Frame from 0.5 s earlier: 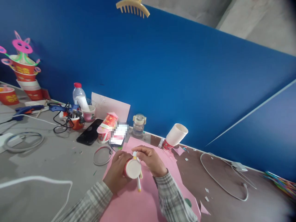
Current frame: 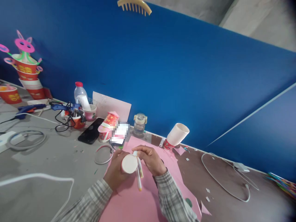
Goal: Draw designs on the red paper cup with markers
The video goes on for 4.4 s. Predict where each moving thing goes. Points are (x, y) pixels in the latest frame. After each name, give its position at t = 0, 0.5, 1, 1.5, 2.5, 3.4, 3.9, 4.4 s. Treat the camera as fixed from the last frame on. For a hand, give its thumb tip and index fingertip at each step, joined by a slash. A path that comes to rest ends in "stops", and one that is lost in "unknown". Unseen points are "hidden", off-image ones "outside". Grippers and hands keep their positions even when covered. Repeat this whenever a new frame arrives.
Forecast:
red paper cup with white base: (129, 165) (123, 156) (125, 161) (129, 161) (125, 157) (125, 156) (125, 162) (124, 155)
small white tape strip: (135, 153) (131, 152) (127, 156) (137, 149) (132, 155) (140, 149) (132, 160) (139, 150)
left hand: (134, 167)/(132, 160) (129, 159)/(123, 153) (124, 162)/(127, 155) (128, 164)/(128, 156) (126, 161)/(124, 153) (129, 160)/(123, 152) (123, 163)/(128, 154) (129, 159)/(123, 147)
right hand: (136, 152)/(132, 150) (131, 153)/(130, 150) (127, 157)/(122, 153) (137, 149)/(136, 147) (131, 157)/(131, 156) (140, 150)/(138, 147) (127, 158)/(124, 157) (140, 150)/(139, 147)

